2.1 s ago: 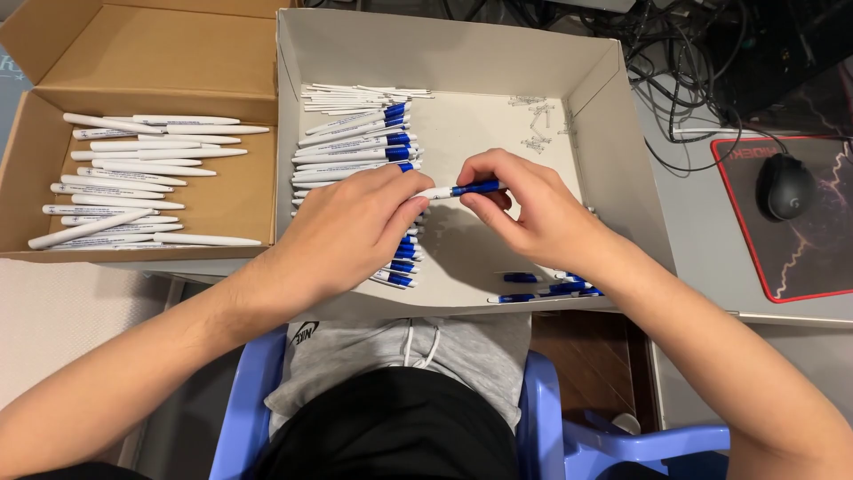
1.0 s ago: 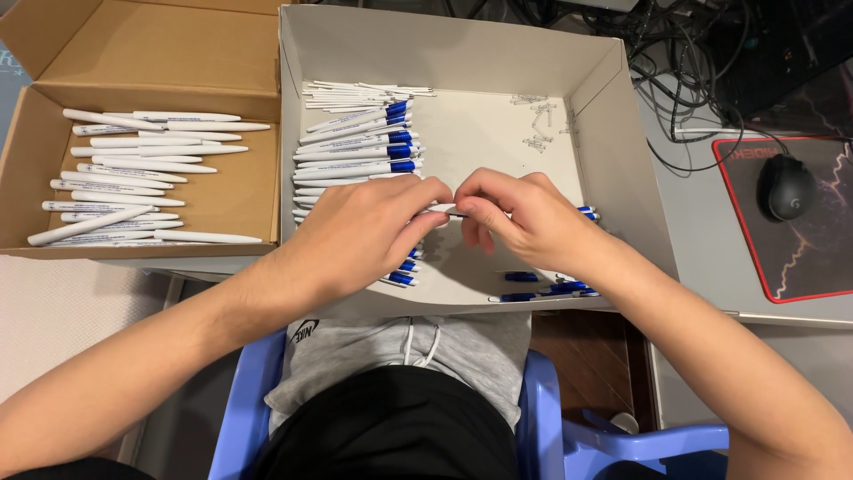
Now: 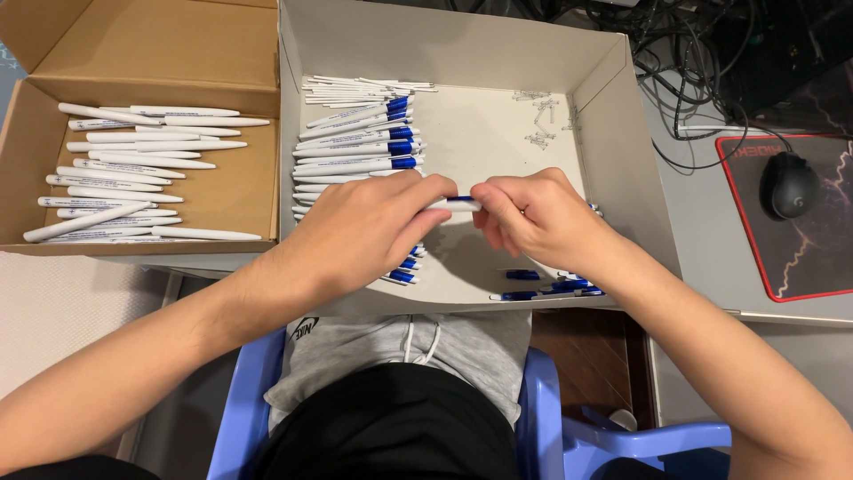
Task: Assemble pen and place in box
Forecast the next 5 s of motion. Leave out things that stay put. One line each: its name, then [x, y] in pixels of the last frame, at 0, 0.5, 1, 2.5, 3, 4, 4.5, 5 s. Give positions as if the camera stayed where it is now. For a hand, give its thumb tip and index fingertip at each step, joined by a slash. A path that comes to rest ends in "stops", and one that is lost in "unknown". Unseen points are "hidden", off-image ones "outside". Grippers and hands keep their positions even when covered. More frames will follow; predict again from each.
white pen with blue top: [429, 205] [427, 205] [428, 204] [427, 206] [437, 217] [423, 211] [429, 213] [399, 184]
left hand: [443, 211]/[444, 200] [444, 225]/[454, 193] [440, 210]/[442, 203] [439, 212]/[444, 202] [446, 224]/[452, 210] [427, 219]/[433, 210] [432, 223]/[439, 213] [407, 201]/[410, 179]
right hand: [479, 187]/[478, 226] [473, 203]/[461, 204] [468, 214]/[456, 177] [469, 218]/[456, 196] [474, 200]/[487, 230] [470, 209]/[455, 199] [470, 207]/[474, 228] [514, 167]/[479, 192]

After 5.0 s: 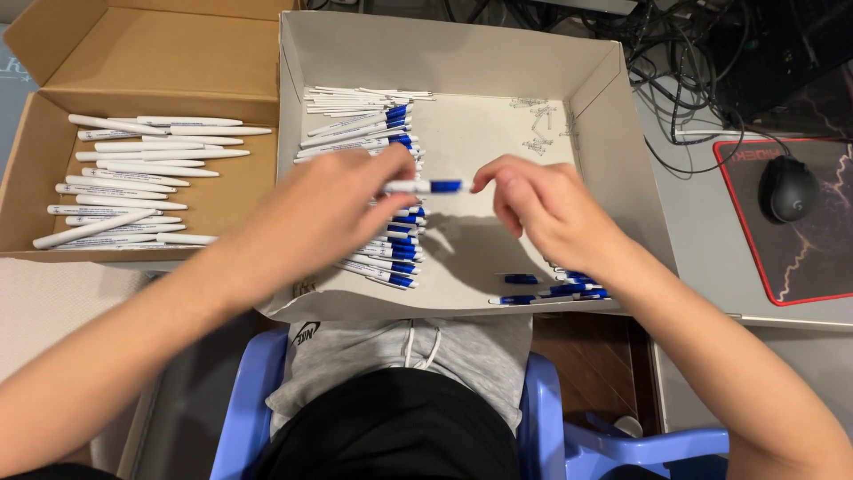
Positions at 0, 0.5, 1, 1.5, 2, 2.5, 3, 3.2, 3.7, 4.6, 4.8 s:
white pen with blue top: [397, 187] [364, 176] [355, 177] [355, 177] [355, 177] [355, 177] [355, 177] [355, 177] hidden hidden hidden
white pen barrel: hidden hidden hidden hidden [197, 137] [196, 126] [198, 166] [209, 178] [217, 183] [234, 192] [234, 192]
thin white ink refill: hidden hidden hidden hidden hidden hidden [405, 98] [432, 100] [423, 135] [405, 185] [415, 187]
small metal spring: hidden hidden hidden hidden hidden hidden hidden hidden hidden [534, 111] [516, 126]
left hand: [403, 202]/[406, 181] [377, 186]/[369, 182] [259, 109]/[256, 103] [193, 163]/[198, 154] [199, 145]/[203, 134] [195, 142]/[181, 128] [192, 175]/[200, 162] [199, 195]/[204, 171] [404, 163]/[400, 131] [390, 188]/[387, 201] [399, 195]/[397, 199]
right hand: [507, 167]/[474, 193] [524, 190]/[525, 218] [558, 222]/[560, 238] [548, 246]/[551, 249] [536, 230]/[542, 232] [442, 110]/[434, 99] [442, 97]/[450, 104] [461, 109]/[471, 105] [478, 147]/[484, 142] [551, 113]/[548, 122] [519, 130]/[521, 126]

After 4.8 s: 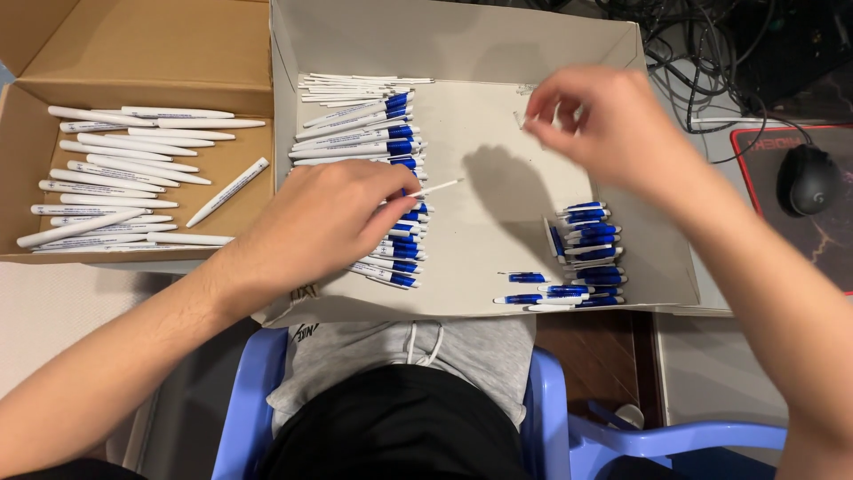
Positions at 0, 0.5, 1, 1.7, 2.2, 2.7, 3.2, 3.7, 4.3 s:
white pen barrel: [227, 192] [227, 192] [227, 192] [227, 192] [227, 192] [227, 192] [247, 205] [217, 166] [408, 253]
thin white ink refill: [424, 191] [436, 199] [438, 217] [440, 191] [535, 208] [513, 248] [518, 241] [526, 227] [481, 230]
small metal spring: [529, 124] [482, 189] [453, 217] [472, 177] hidden hidden hidden hidden hidden
small metal spring: [517, 120] [495, 126] [495, 126] [495, 126] [495, 126] hidden hidden hidden hidden
left hand: [407, 200]/[405, 202] [416, 208]/[421, 204] [423, 218]/[417, 223] [428, 195]/[430, 200] [317, 272]/[336, 292] [317, 285]/[322, 310] [258, 205]/[243, 199] [200, 167]/[210, 157] [410, 249]/[414, 243]
right hand: [532, 128]/[535, 125] [496, 197]/[495, 194] [468, 221]/[467, 220] [467, 194]/[441, 187] [532, 201]/[519, 216] [510, 255]/[493, 247] [523, 249]/[493, 231] [521, 233]/[515, 232] [478, 233]/[479, 234]

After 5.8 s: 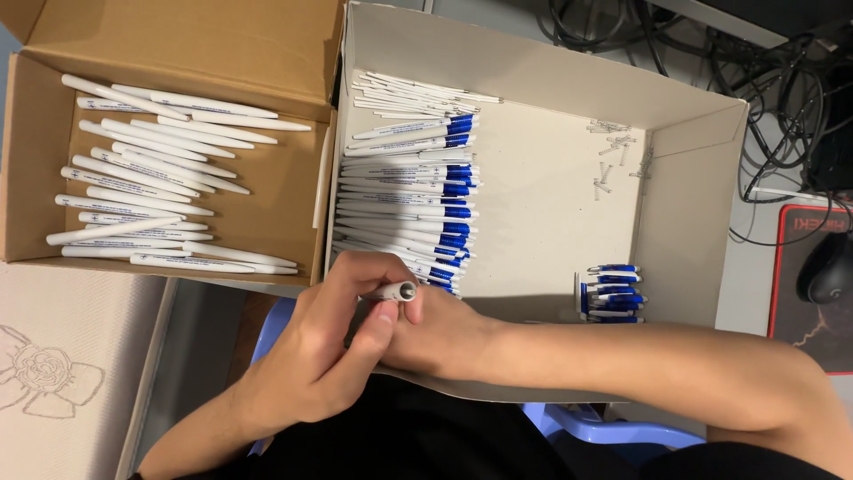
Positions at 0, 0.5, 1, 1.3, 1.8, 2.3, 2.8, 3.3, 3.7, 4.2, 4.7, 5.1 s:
white pen barrel: [386, 292] [455, 295] [477, 322] [434, 269] [433, 268] [443, 309] [453, 323] [448, 319] [455, 278] [462, 283] [465, 287] [475, 299]
blue pen top with white clip: hidden hidden hidden [539, 313] [529, 291] [477, 316] [483, 317] [487, 316] [510, 292] [512, 293] [510, 299] [511, 307]
small beige plastic pin: hidden [497, 302] [512, 316] [488, 265] [492, 275] [519, 310] [508, 319] hidden hidden hidden hidden hidden
left hand: [385, 306]/[406, 289] [487, 325]/[483, 285] [510, 323]/[515, 316] [450, 271]/[487, 259] [480, 277]/[489, 272] [515, 324]/[508, 310] [526, 340]/[525, 311] [507, 316]/[508, 311] [496, 312]/[490, 271] [499, 298]/[502, 281] [498, 300]/[499, 285] [496, 310]/[504, 296]
right hand: [366, 334]/[401, 344] [515, 311]/[511, 311] [515, 332]/[507, 330] [546, 320]/[554, 303] [549, 299]/[563, 293] [513, 341]/[513, 320] [515, 339]/[516, 319] [515, 334]/[517, 315] [544, 308]/[543, 295] [545, 310]/[547, 292] [540, 314]/[543, 294] [535, 319]/[541, 301]

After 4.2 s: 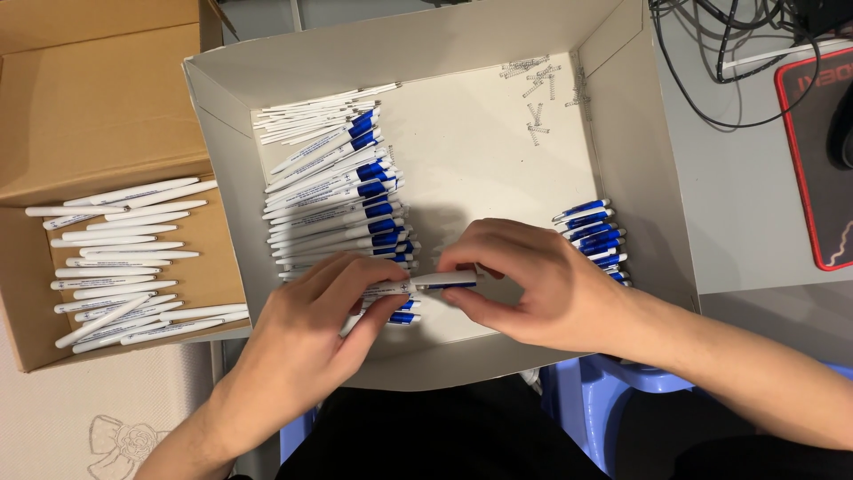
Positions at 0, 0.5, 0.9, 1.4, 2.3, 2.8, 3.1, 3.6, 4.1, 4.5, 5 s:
white pen barrel: [373, 289] [377, 292] [395, 300] [395, 295] [396, 297] [400, 302] stops
blue pen top with white clip: [448, 280] [448, 286] [454, 293] [463, 289] [460, 292] [465, 296] [462, 303] [467, 300] [465, 302] [469, 304] [460, 302]
left hand: [396, 296]/[398, 278] [398, 297]/[401, 282] [409, 307]/[413, 290] [432, 297]/[428, 284] [435, 306]/[429, 293] [439, 320]/[447, 279] [440, 317]/[431, 303] [446, 328]/[444, 286] [436, 318]/[447, 297] [441, 328]/[440, 300] [437, 320]/[438, 295]
right hand: [448, 294]/[444, 276] [446, 299]/[441, 279] [443, 305]/[444, 286] [458, 312]/[440, 267] [460, 316]/[452, 264] [465, 308]/[458, 287] [473, 301]/[478, 306] [461, 314]/[459, 291] [447, 335]/[449, 282] [457, 313]/[457, 301] [461, 312]/[455, 288]

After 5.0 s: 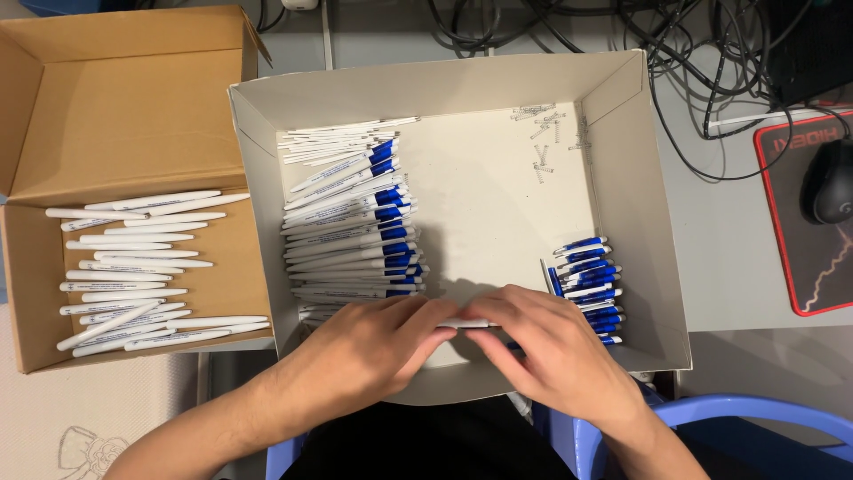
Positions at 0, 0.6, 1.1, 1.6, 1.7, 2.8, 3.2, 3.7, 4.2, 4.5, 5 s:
white pen barrel: [416, 324] [417, 327] [420, 331] [418, 331] [418, 330] [335, 223] hidden hidden hidden hidden hidden
blue pen top with white clip: [471, 324] [473, 326] [477, 330] [472, 330] [472, 329] [387, 220] stops
small metal spring: hidden hidden hidden hidden hidden [407, 181] [416, 195] [508, 217] [557, 269] [567, 255] [500, 291]
thin white ink refill: hidden hidden hidden hidden hidden hidden hidden hidden [358, 125] [353, 110] [438, 315]
left hand: [448, 339]/[451, 316] [448, 340]/[457, 321] [447, 342]/[450, 325] [455, 351]/[453, 324] [436, 338]/[450, 325] [354, 235]/[353, 234] [288, 219]/[282, 250] [282, 140]/[303, 158] [298, 135]/[310, 147] [323, 120]/[309, 116] [411, 329]/[420, 317]
right hand: [473, 333]/[468, 310] [461, 354]/[466, 303] [472, 331]/[478, 328] [470, 338]/[473, 323] [471, 337]/[475, 325] [429, 197]/[407, 181] [434, 208]/[427, 197] [517, 234]/[519, 234] [565, 278]/[559, 278] [580, 262]/[571, 262] [499, 294]/[497, 297]

